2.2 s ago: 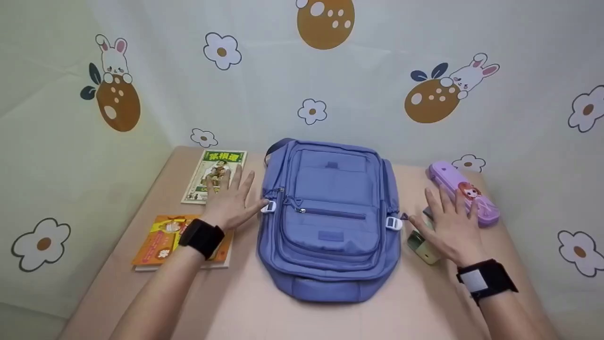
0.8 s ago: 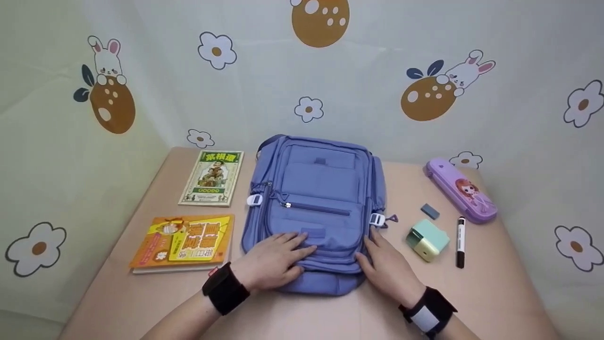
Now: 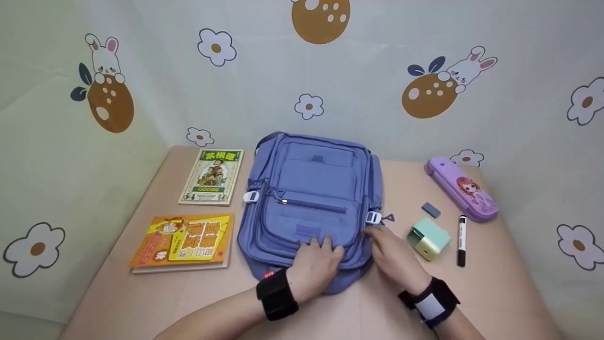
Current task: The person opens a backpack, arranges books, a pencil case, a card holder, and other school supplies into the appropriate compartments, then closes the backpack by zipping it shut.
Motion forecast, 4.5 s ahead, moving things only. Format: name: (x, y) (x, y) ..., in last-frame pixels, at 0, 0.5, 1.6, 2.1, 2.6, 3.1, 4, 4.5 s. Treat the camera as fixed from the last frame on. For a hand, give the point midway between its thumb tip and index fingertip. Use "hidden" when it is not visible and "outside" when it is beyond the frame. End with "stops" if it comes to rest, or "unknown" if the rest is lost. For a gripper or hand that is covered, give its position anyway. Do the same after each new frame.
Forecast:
left hand: (332, 262) (328, 256) (318, 257) (319, 257) (320, 257) (320, 255) (320, 257) (300, 267)
right hand: (365, 236) (384, 219) (375, 221) (376, 234) (373, 246) (375, 248) (362, 266) (367, 264)

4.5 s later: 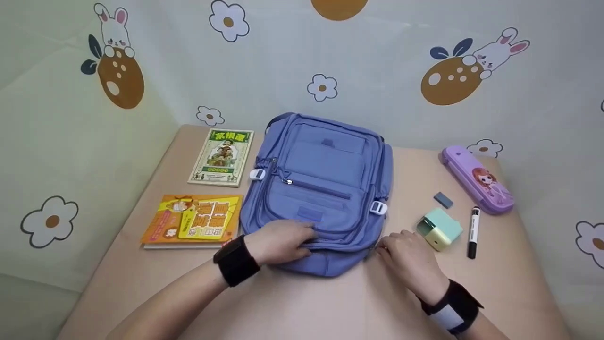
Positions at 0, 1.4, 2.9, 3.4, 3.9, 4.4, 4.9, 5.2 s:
blue backpack: (318, 194) (324, 196) (333, 197) stops
left hand: (307, 251) (311, 248) (296, 239) (297, 240) (298, 240) (306, 252) (305, 257) (301, 255)
right hand: (374, 252) (359, 261) (323, 260) (338, 252) (365, 247) (364, 242) (363, 242) (354, 247)

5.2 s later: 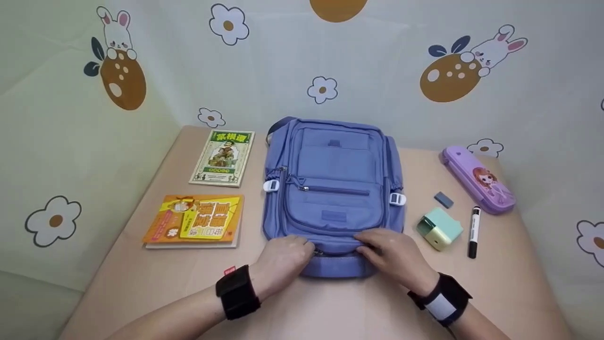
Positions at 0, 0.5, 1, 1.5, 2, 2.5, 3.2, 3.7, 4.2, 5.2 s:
left hand: (301, 254) (279, 250) (267, 245) (270, 246) (266, 247) (256, 232) (253, 227) (252, 228) (253, 218) (251, 192)
right hand: (354, 246) (354, 245) (354, 245) (340, 249) (318, 248) (322, 249) (314, 249) (302, 248) stops

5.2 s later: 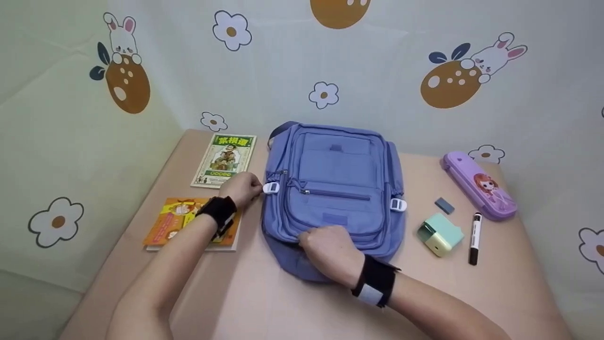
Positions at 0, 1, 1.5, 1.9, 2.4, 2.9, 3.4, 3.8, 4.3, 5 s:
left hand: (252, 195) (287, 197) (285, 186) unknown
right hand: (306, 250) (305, 228) (375, 189) (390, 199) (378, 188) (374, 179) stops

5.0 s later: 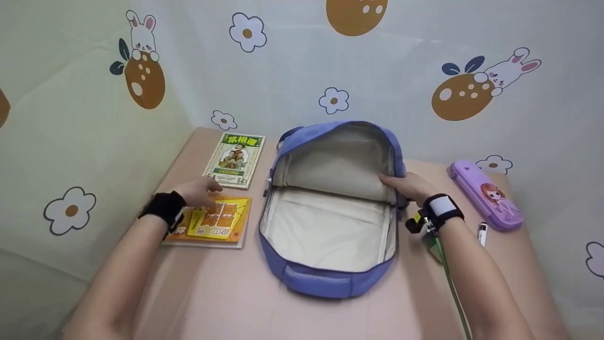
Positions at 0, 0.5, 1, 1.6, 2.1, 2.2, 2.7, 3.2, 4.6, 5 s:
orange and yellow book: (203, 222) (202, 223) (205, 228) (208, 235) (210, 231) (210, 229) (227, 234) (319, 239) (316, 208) (332, 213)
left hand: (217, 203) (205, 211) (195, 217) (194, 228) (198, 220) (197, 218) (216, 217) (302, 228) (303, 204) (317, 205)

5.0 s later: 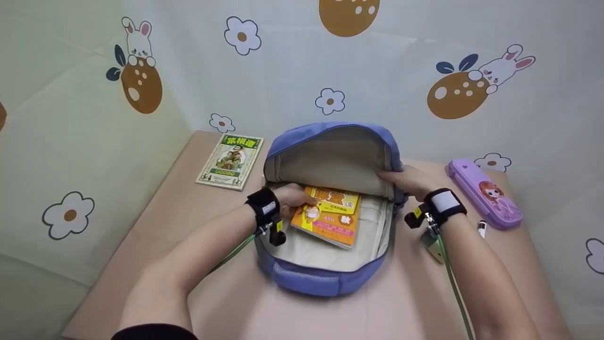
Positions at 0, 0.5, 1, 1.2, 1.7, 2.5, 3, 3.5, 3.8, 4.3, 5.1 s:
green and white book: (230, 161) (230, 161) (230, 161) (230, 161) (230, 161) (231, 160) (227, 169) (222, 187) stops
left hand: (313, 206) (309, 206) (285, 203) (267, 194) (234, 168) (233, 177) (228, 191) (223, 212) (223, 221) (204, 205) (200, 205)

